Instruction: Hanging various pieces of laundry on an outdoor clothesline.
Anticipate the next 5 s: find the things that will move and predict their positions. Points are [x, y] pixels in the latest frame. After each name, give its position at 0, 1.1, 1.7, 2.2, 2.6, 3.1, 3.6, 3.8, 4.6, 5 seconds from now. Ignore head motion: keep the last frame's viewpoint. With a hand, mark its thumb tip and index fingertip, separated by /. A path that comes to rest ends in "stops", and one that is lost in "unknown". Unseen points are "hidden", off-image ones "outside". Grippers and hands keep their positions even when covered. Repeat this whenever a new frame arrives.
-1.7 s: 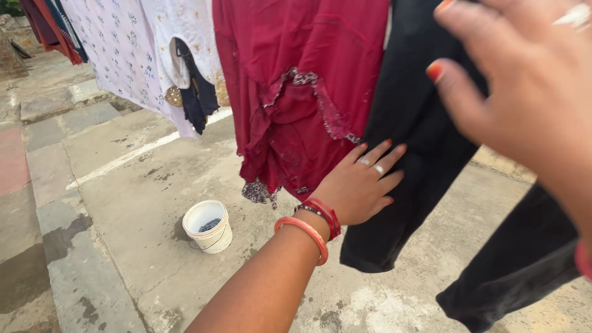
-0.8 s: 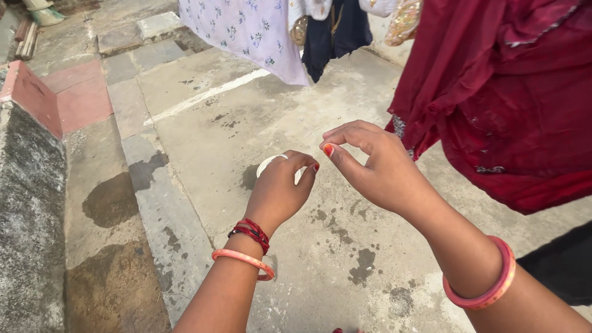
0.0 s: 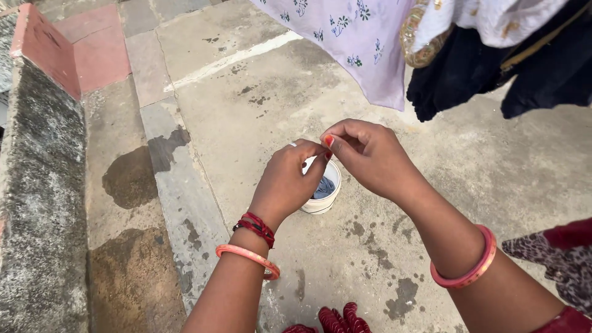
navy plaid shirt with maroon trim: hidden [308, 154] [308, 154] [308, 154] [307, 175] [317, 162] [312, 90] [300, 62] [254, 44] [249, 48]
left hand: [325, 156]/[329, 154] [310, 115]/[310, 120] [315, 156]/[317, 152] [314, 182]/[316, 179] [316, 201]/[312, 199] [312, 179]/[312, 179] [318, 111]/[321, 114] [305, 79]/[310, 83] [252, 43]/[251, 49] [267, 30]/[272, 31]
right hand: [329, 141]/[325, 142] [314, 112]/[313, 111] [314, 143]/[314, 139] [315, 166]/[313, 161] [315, 175]/[313, 167] [316, 169]/[315, 161] [318, 134]/[323, 118] [318, 118]/[323, 112] [332, 88]/[340, 75] [301, 60]/[301, 60]

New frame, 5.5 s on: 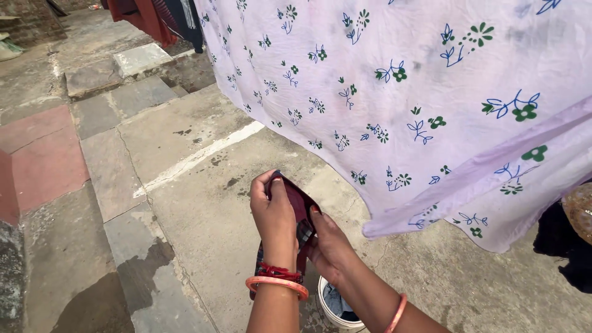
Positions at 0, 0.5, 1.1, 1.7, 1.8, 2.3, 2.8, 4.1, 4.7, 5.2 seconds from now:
navy plaid shirt with maroon trim: [302, 231] [285, 233] [324, 158] [363, 203] [362, 211] [366, 217] [366, 240] outside outside outside
left hand: [277, 177]/[278, 172] [280, 175]/[275, 158] [290, 216]/[277, 208] [328, 187]/[340, 182] [344, 200]/[351, 192] [308, 215]/[317, 200] [304, 232]/[309, 224] outside outside outside
right hand: [313, 209]/[305, 210] [290, 176]/[285, 169] [380, 111]/[376, 99] [374, 182]/[336, 193] [377, 182]/[348, 188] [384, 193]/[365, 201] [377, 200]/[348, 218] outside outside outside

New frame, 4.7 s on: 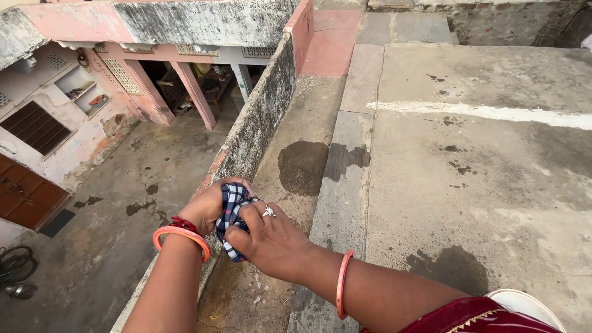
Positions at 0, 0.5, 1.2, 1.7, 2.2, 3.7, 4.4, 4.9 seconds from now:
navy plaid shirt with maroon trim: [233, 215] [250, 216] [272, 207] [278, 201] [352, 187] [537, 236] [567, 247] [579, 290]
left hand: [242, 184]/[248, 188] [252, 201]/[261, 208] [268, 202]/[273, 204] [271, 207]/[282, 194] [324, 169]/[327, 157] [525, 178]/[514, 155] [588, 204]/[564, 163] [549, 196]/[547, 185]
right hand: [243, 248]/[232, 235] [249, 254]/[236, 248] [276, 252]/[260, 241] [289, 248]/[279, 233] [376, 173]/[375, 167] [581, 190]/[586, 172] [591, 177]/[589, 162] outside

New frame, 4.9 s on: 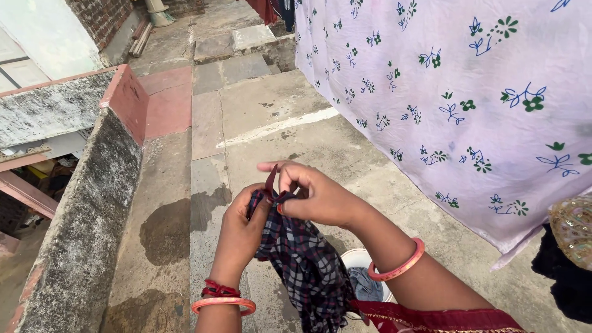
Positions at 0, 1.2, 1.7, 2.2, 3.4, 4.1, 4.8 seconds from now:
navy plaid shirt with maroon trim: [301, 259] [295, 225] [279, 215] [279, 222] [270, 239] [268, 252] [229, 214]
left hand: [268, 200]/[268, 191] [222, 187]/[226, 176] [217, 186]/[221, 181] [205, 184]/[215, 180] [186, 196]/[192, 204] [200, 198]/[198, 201] [173, 235]/[182, 230]
right hand: [283, 206]/[288, 193] [327, 169]/[318, 162] [329, 145]/[328, 162] [338, 154]/[331, 160] [323, 175]/[332, 174] [299, 196]/[301, 202] [265, 207]/[264, 204]

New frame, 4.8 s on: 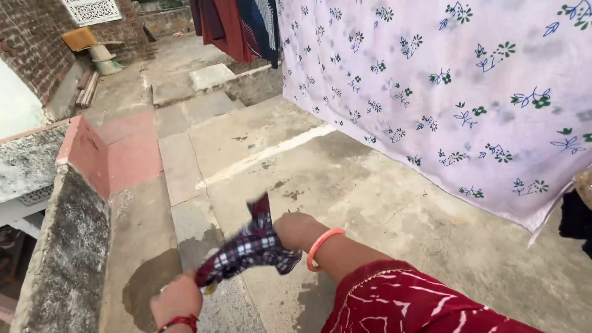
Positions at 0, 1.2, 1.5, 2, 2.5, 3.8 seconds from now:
navy plaid shirt with maroon trim: [250, 248] [244, 248] [249, 263] [239, 237] [259, 274] [259, 268]
left hand: [191, 281]/[198, 275] [183, 225]/[180, 225] [179, 213]/[176, 212] [209, 271]/[211, 272] [174, 221]/[173, 220] [163, 225]/[162, 221]
right hand: [289, 234]/[286, 232] [277, 201]/[272, 198] [276, 192]/[272, 191] [281, 223]/[273, 220] [278, 181]/[273, 180] [266, 191]/[263, 186]

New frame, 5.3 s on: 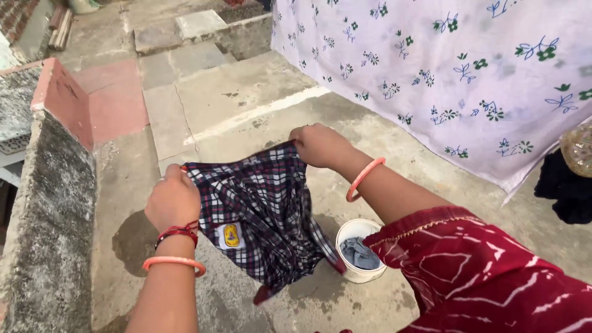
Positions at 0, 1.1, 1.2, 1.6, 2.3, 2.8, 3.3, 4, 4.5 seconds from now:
navy plaid shirt with maroon trim: [259, 217] [257, 213] [269, 209] [306, 247] [390, 241] outside outside outside hidden
left hand: [183, 172]/[180, 173] [237, 130]/[222, 103] [256, 133]/[255, 97] [321, 150]/[351, 120] [387, 125]/[402, 111] outside/[576, 186] outside outside unknown
right hand: [301, 143]/[293, 142] [260, 197]/[254, 190] [277, 181]/[283, 174] [324, 216]/[328, 189] [445, 245]/[452, 240] outside outside unknown

